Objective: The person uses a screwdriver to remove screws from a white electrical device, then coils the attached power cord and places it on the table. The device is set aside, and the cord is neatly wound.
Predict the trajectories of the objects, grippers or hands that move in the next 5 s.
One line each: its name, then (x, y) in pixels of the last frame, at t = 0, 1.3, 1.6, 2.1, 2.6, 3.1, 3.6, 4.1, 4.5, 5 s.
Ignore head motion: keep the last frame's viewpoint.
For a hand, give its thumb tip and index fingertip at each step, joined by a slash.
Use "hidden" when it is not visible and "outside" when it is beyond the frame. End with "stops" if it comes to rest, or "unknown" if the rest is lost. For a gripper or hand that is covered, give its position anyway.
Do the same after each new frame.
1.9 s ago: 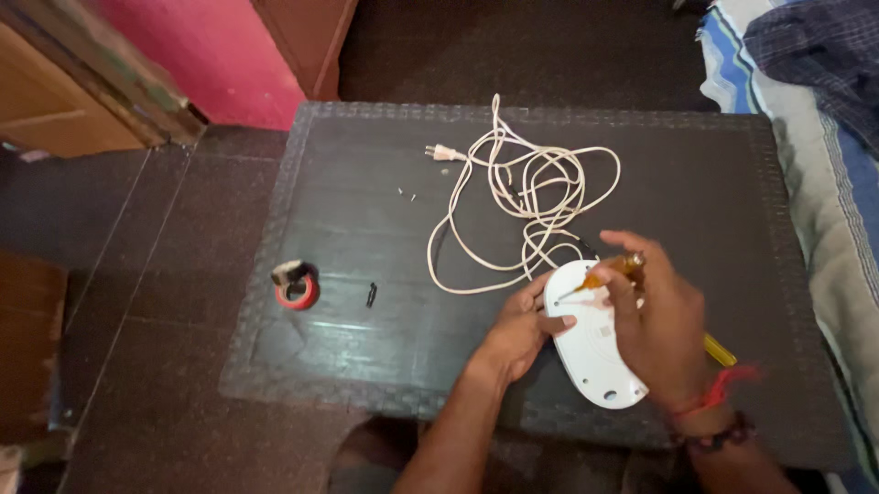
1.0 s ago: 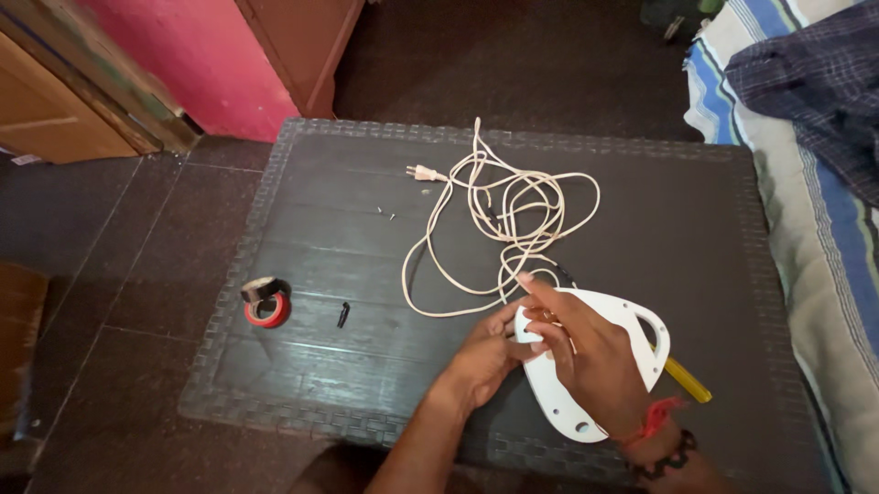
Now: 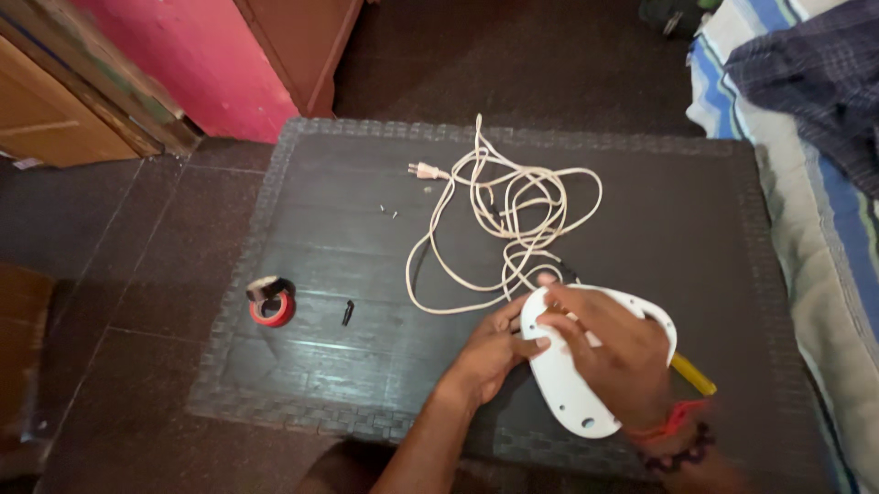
short amber tester screwdriver: (555, 310) (542, 320) (542, 320) (542, 319) (537, 322) (543, 319) (540, 319) (550, 309) (541, 315) (548, 311)
right hand: (548, 315)/(551, 290) (546, 324)/(539, 292) (551, 322)/(540, 287) (552, 327)/(536, 289) (549, 333)/(525, 289) (523, 334)/(530, 304) (521, 330)/(535, 301) (547, 323)/(542, 294) (532, 328)/(517, 284) (524, 318)/(541, 288)

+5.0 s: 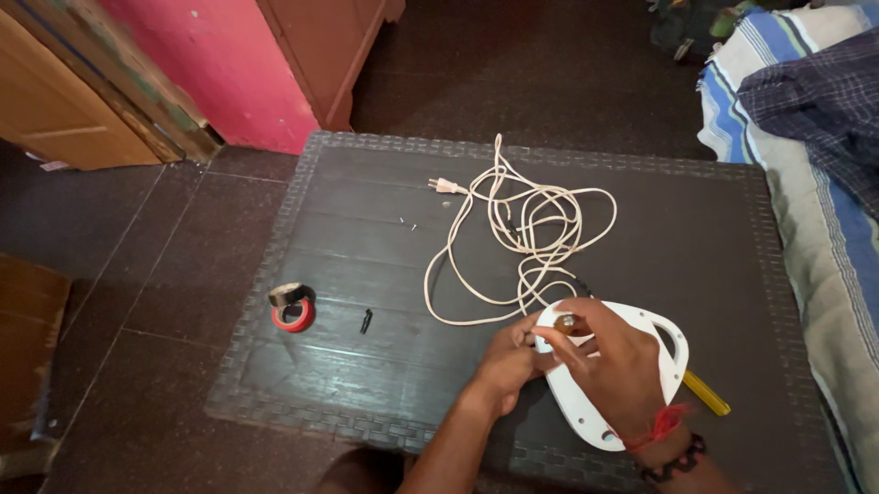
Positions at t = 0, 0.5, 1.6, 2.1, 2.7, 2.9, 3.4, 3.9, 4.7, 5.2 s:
white triangular extension box: (610, 369) (611, 370) (613, 371) (610, 372) (614, 371) (611, 369) (615, 373) (611, 362) (547, 332) (540, 322)
short amber tester screwdriver: (564, 325) (562, 327) (577, 327) (562, 333) (553, 343) (569, 330) (562, 336) (564, 317) (422, 207) (429, 203)
left hand: (559, 353)/(564, 315) (560, 354)/(564, 317) (564, 364)/(561, 314) (561, 359)/(561, 316) (560, 357)/(562, 327) (558, 359)/(562, 318) (565, 357)/(564, 319) (562, 347)/(561, 308) (513, 305)/(497, 280) (489, 296)/(484, 291)
right hand: (541, 332)/(558, 303) (548, 338)/(562, 318) (580, 328)/(574, 296) (568, 345)/(553, 309) (553, 353)/(526, 322) (555, 340)/(555, 318) (565, 349)/(549, 314) (553, 327)/(564, 303) (408, 222)/(407, 209) (415, 228)/(429, 223)

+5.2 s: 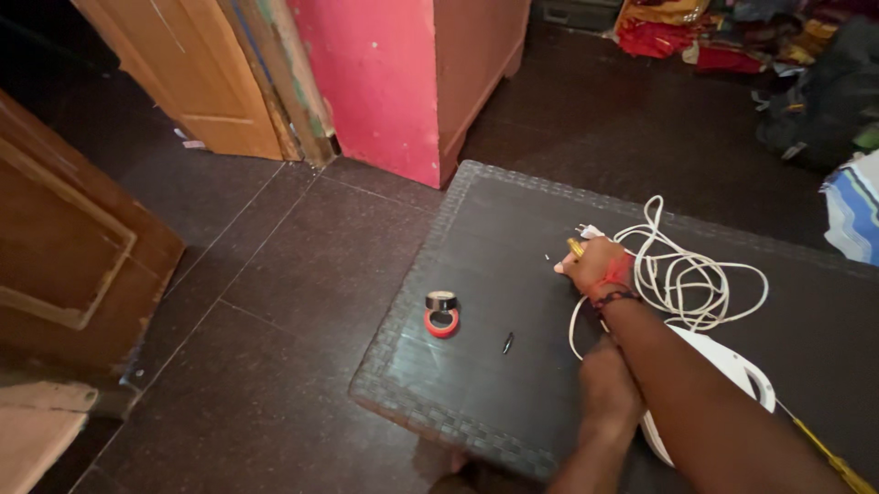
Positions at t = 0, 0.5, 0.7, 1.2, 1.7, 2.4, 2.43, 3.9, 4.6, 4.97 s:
white triangular extension box: (700, 388) (700, 387) (702, 391) (728, 411) (733, 432) (725, 434) (724, 433) (727, 451) (746, 458) (752, 459)
short amber tester screwdriver: (575, 248) (568, 247) (616, 256) outside (856, 431) (838, 425) (838, 424) (716, 419) (800, 399) (766, 408)
left hand: (645, 350)/(636, 344) (648, 419)/(626, 405) (676, 419)/(630, 396) (677, 398)/(670, 371) (690, 408)/(687, 382) (646, 365)/(672, 380) (647, 364)/(673, 379) (660, 433)/(678, 391) (702, 462)/(699, 412) (702, 461)/(704, 411)
right hand: (556, 268)/(570, 267) (558, 257)/(578, 250) (592, 272)/(597, 275) (840, 457)/(826, 454) (817, 419)/(804, 418) (798, 417)/(789, 420) (798, 417)/(788, 419) (692, 417)/(700, 414) (787, 389)/(765, 370) (753, 413)/(758, 371)

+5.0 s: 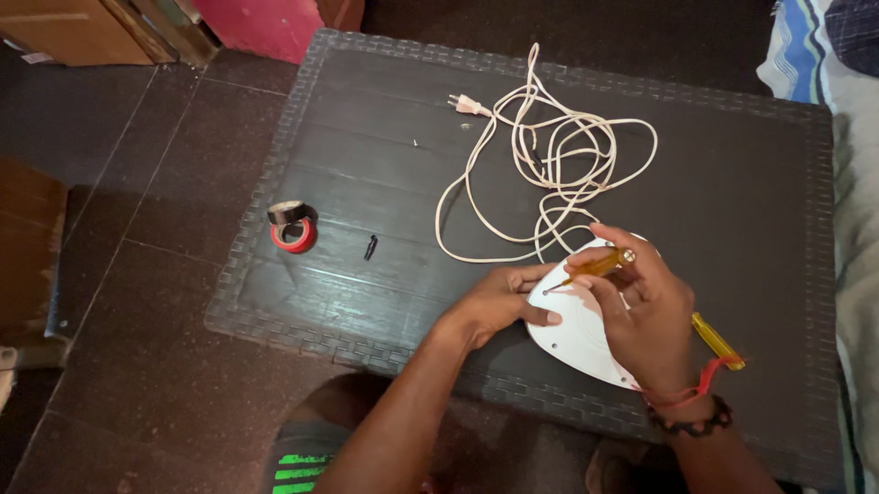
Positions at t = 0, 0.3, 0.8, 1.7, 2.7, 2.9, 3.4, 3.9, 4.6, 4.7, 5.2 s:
short amber tester screwdriver: (596, 268) (587, 274) (571, 279) (564, 276) (563, 274) (562, 274) (570, 273) (562, 276) (571, 273) (578, 266) (571, 281)
left hand: (554, 324)/(570, 272) (554, 324)/(570, 271) (558, 321)/(571, 270) (560, 310)/(573, 274) (555, 307)/(567, 284) (560, 309)/(572, 276) (556, 295)/(574, 269) (550, 291)/(570, 263) (558, 307)/(574, 267) (556, 307)/(572, 264) (555, 291)/(575, 279)
right hand: (585, 274)/(591, 228) (573, 281)/(583, 231) (564, 284)/(566, 243) (564, 285)/(554, 251) (551, 275)/(551, 232) (571, 278)/(556, 223) (549, 275)/(561, 243) (540, 276)/(568, 267) (564, 277)/(562, 256) (561, 272)/(583, 260) (569, 290)/(551, 250)

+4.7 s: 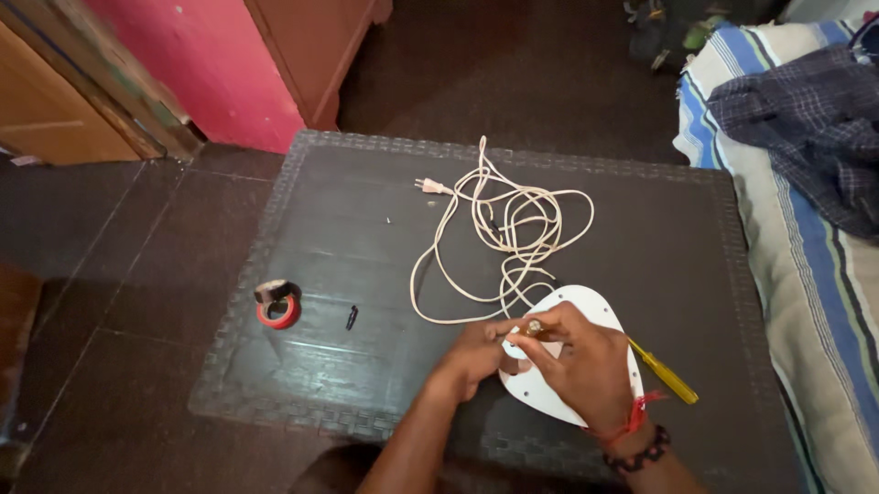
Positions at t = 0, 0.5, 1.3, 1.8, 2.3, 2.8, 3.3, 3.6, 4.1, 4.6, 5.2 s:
white triangular extension box: (573, 358) (577, 363) (574, 361) (573, 362) (565, 354) (525, 335) (523, 333) (517, 357) (526, 335) (538, 343) (559, 359)
short amber tester screwdriver: (530, 329) (523, 342) (515, 333) (528, 328) (547, 324) (407, 224) (393, 204) (483, 236) (651, 356) (661, 344) (661, 336)
left hand: (523, 370)/(533, 328) (520, 354)/(537, 342) (516, 350)/(530, 336) (528, 367)/(536, 320) (525, 352)/(525, 325) (463, 296)/(461, 290) (461, 292)/(457, 294) (450, 296)/(445, 319) (497, 334)/(477, 330) (504, 333)/(487, 318) (517, 332)/(518, 310)
right hand: (517, 336)/(533, 323) (524, 351)/(502, 317) (501, 341)/(507, 309) (523, 331)/(523, 313) (543, 321)/(552, 291) (393, 234)/(397, 236) (377, 222)/(391, 226) (458, 254)/(468, 259) (626, 352)/(619, 354) (632, 335)/(627, 334) (635, 327)/(624, 318)

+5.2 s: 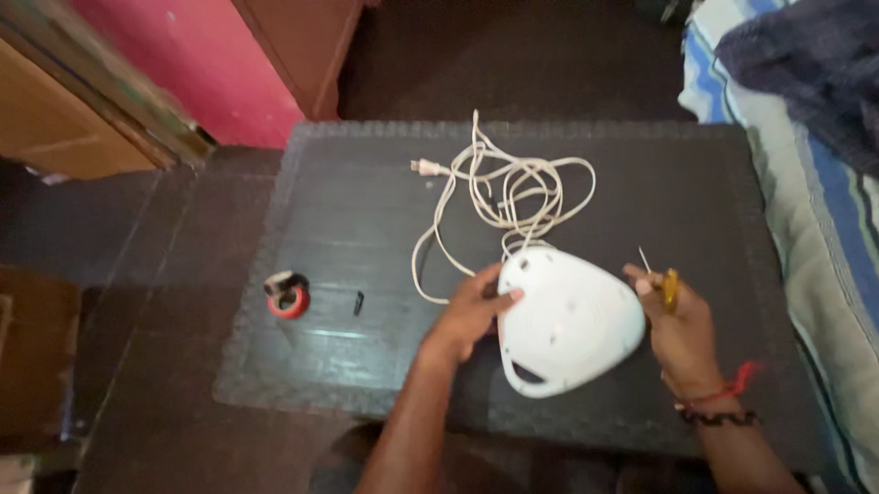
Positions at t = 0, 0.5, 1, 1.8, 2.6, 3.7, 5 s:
white triangular extension box: (566, 321) (574, 335) (591, 319) (575, 342) (581, 344) (584, 351) (600, 336)
short amber tester screwdriver: (670, 291) (656, 295) (684, 305) (578, 311) (575, 296) (560, 303) (551, 307)
left hand: (522, 297)/(523, 276) (538, 298)/(543, 276) (539, 330)/(536, 317) (536, 303)/(533, 297) (536, 299)/(541, 294) (505, 278)/(529, 299) (540, 332)/(538, 315)
right hand: (642, 284)/(633, 277) (627, 296)/(623, 298) (654, 294)/(651, 295) (558, 304)/(564, 296) (547, 298)/(549, 294) (548, 301)/(549, 292) (545, 310)/(535, 305)

